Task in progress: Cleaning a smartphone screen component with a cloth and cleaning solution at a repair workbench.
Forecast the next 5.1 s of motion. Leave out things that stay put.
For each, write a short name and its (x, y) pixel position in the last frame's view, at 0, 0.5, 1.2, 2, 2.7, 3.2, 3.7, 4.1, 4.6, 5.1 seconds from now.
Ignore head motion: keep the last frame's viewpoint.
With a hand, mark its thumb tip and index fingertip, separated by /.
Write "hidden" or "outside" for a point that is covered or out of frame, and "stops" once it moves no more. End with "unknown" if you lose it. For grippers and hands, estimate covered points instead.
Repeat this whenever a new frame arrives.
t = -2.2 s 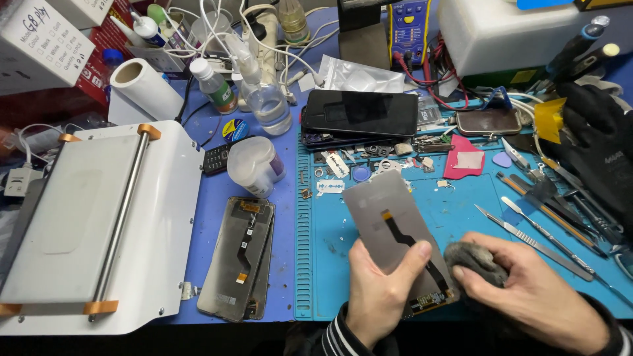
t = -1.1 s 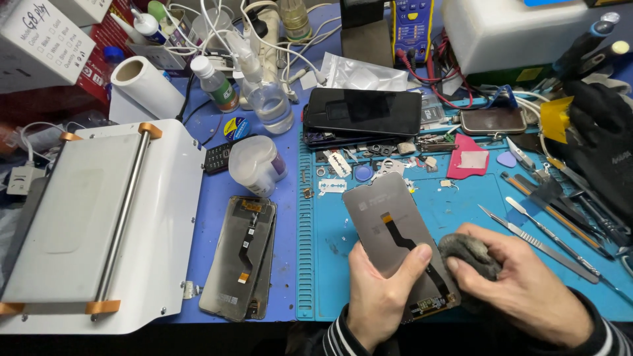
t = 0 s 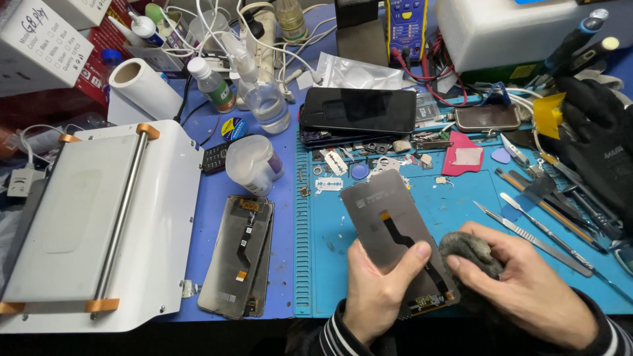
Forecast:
cracked phone screen panel: (400, 244) (413, 252) (391, 242) (405, 249) (412, 250) (390, 242) (402, 246) (402, 246) (413, 250) (415, 255)
dirty gray cloth: (470, 255) (467, 222) (469, 260) (465, 237) (469, 236) (464, 255) (466, 247) (465, 250) (470, 235) (468, 227)
left hand: (426, 242)/(423, 249) (442, 255)/(442, 240) (419, 240)/(417, 244) (433, 250)/(435, 246) (442, 252)/(442, 240) (413, 237)/(411, 239) (427, 244)/(424, 244) (427, 245)/(425, 245) (439, 255)/(439, 241) (442, 259)/(443, 241)
right hand: (449, 256)/(453, 270) (446, 225)/(450, 232) (447, 264)/(454, 274) (442, 239)/(447, 250) (449, 238)/(451, 247) (442, 260)/(447, 271) (448, 253)/(453, 261) (444, 254)/(445, 263) (450, 234)/(458, 248) (448, 229)/(448, 235)

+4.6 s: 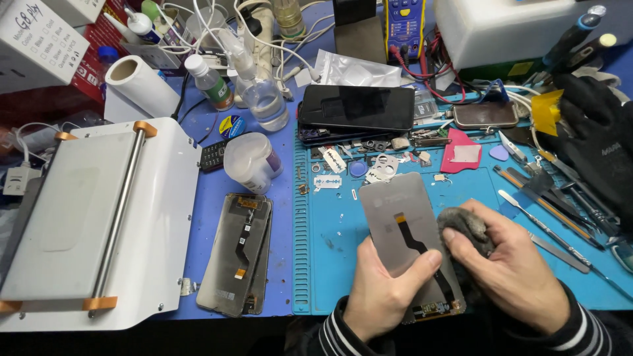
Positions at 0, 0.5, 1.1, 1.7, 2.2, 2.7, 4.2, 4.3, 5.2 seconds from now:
cracked phone screen panel: (410, 247) (413, 252) (408, 249) (413, 279) (411, 269) (405, 267) (418, 286) (423, 293) (420, 288)
dirty gray cloth: (467, 231) (465, 224) (466, 239) (462, 258) (479, 253) (478, 267) (475, 240) (480, 238) (461, 217)
left hand: (436, 252)/(436, 238) (440, 255)/(440, 238) (430, 247)/(435, 237) (415, 240)/(407, 228) (406, 229)/(398, 222) (408, 234)/(407, 223) (434, 255)/(427, 235) (437, 256)/(427, 242) (432, 249)/(420, 237)
right hand: (447, 231)/(455, 245) (445, 226)/(445, 232) (442, 241)/(449, 253) (443, 270)/(445, 268) (464, 247)/(457, 239) (458, 261)/(459, 262) (455, 230)/(455, 226) (458, 228)/(458, 230) (443, 212)/(439, 210)

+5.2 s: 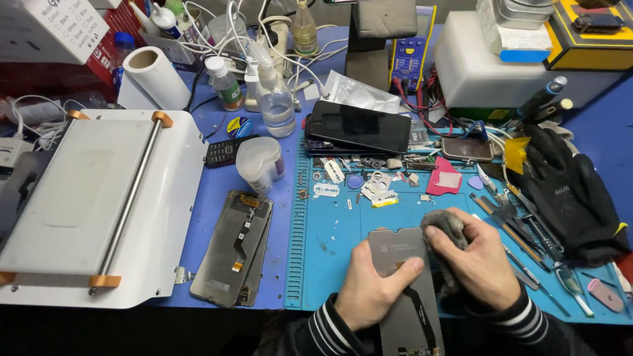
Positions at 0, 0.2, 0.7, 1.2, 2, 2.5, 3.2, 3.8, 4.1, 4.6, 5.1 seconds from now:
cracked phone screen panel: (405, 296) (398, 285) (403, 294) (396, 295) (397, 292) (400, 296) (404, 300) (409, 313) (413, 325) (413, 330) (407, 326)
dirty gray cloth: (445, 235) (439, 250) (443, 243) (437, 247) (448, 281) (454, 273) (458, 263) (474, 272) (473, 279) (462, 275) (443, 266)
left hand: (419, 261)/(409, 249) (408, 249)/(393, 253) (416, 261)/(404, 249) (410, 261)/(404, 248) (410, 258)/(398, 257) (414, 270)/(412, 258) (421, 278)/(414, 271) (431, 295)/(424, 284) (437, 314)/(436, 298) (438, 316)/(435, 301) (435, 309)/(429, 296)
right hand: (429, 229)/(425, 228) (422, 249)/(425, 256) (428, 238)/(423, 236) (421, 244)/(417, 242) (429, 280)/(431, 282) (438, 263)/(441, 267) (442, 252)/(444, 251) (454, 274)/(451, 271) (454, 291)/(457, 287) (440, 283)/(454, 284) (426, 274)/(434, 273)

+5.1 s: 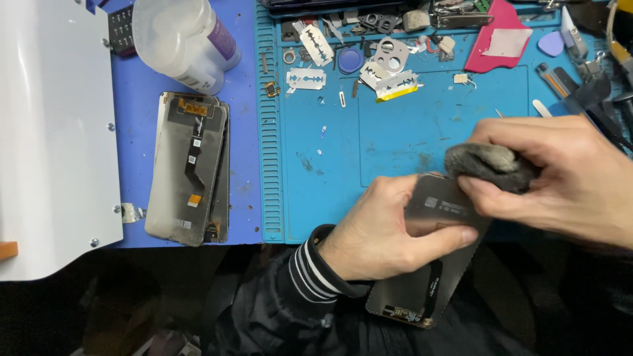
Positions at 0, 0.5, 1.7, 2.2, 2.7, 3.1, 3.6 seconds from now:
cracked phone screen panel: (428, 252) (427, 243) (429, 228) (431, 227) (429, 227) (429, 225) (434, 210)
dirty gray cloth: (492, 167) (519, 160) (522, 154) (516, 157) (514, 159) (511, 158) (503, 154)
left hand: (473, 234)/(466, 214) (465, 217)/(457, 200) (466, 192)/(463, 166) (468, 191)/(456, 167) (466, 192)/(454, 167) (464, 189)/(455, 164) (470, 186)/(461, 160)
right hand: (463, 178)/(475, 177) (486, 170)/(506, 174) (499, 152)/(506, 139) (493, 153)/(495, 146) (491, 153)/(494, 145) (491, 150)/(492, 145) (484, 146)/(482, 143)

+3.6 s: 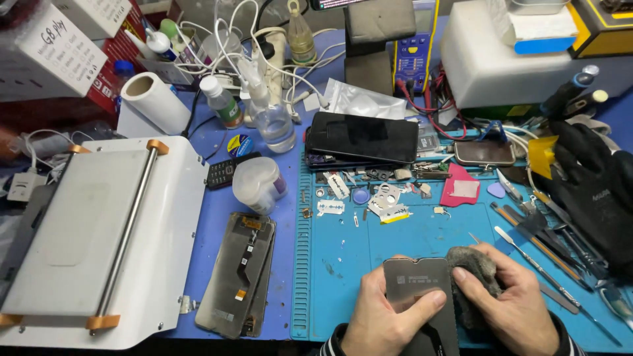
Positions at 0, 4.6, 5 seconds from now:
cracked phone screen panel: (422, 314) (409, 308) (408, 309)
dirty gray cloth: (473, 277) (460, 285) (450, 272)
left hand: (442, 293)/(435, 276) (416, 276)/(415, 262) (416, 280)/(415, 268)
right hand: (457, 270)/(456, 268) (539, 284)/(525, 271) (443, 275)/(454, 237)

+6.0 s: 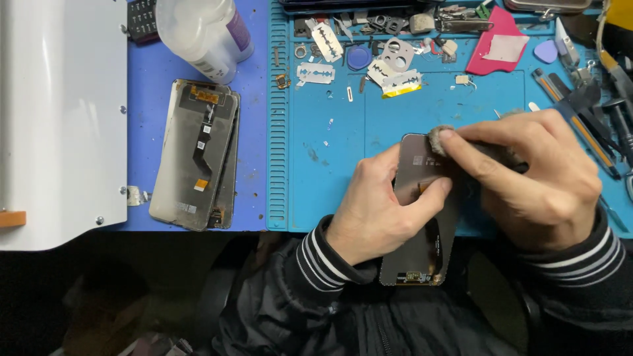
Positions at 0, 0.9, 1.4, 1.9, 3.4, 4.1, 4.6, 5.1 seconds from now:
cracked phone screen panel: (422, 211) (428, 180) (437, 165) (427, 178) (419, 185) stops
dirty gray cloth: (480, 150) (570, 236) (581, 215) (550, 214) (456, 283) (288, 296) (259, 311) (302, 285)
left hand: (446, 180)/(429, 183) (430, 145)/(406, 118) (407, 187)/(364, 92) (405, 227)/(366, 134) (438, 294)/(449, 287) (259, 261)/(259, 252) (274, 268)/(248, 268) (299, 261)/(280, 249)
right hand: (484, 147)/(443, 137) (581, 198)/(556, 173) (514, 196)/(493, 167) (481, 221)/(480, 170) (487, 311)/(471, 300) (364, 246)/(361, 232) outside unknown

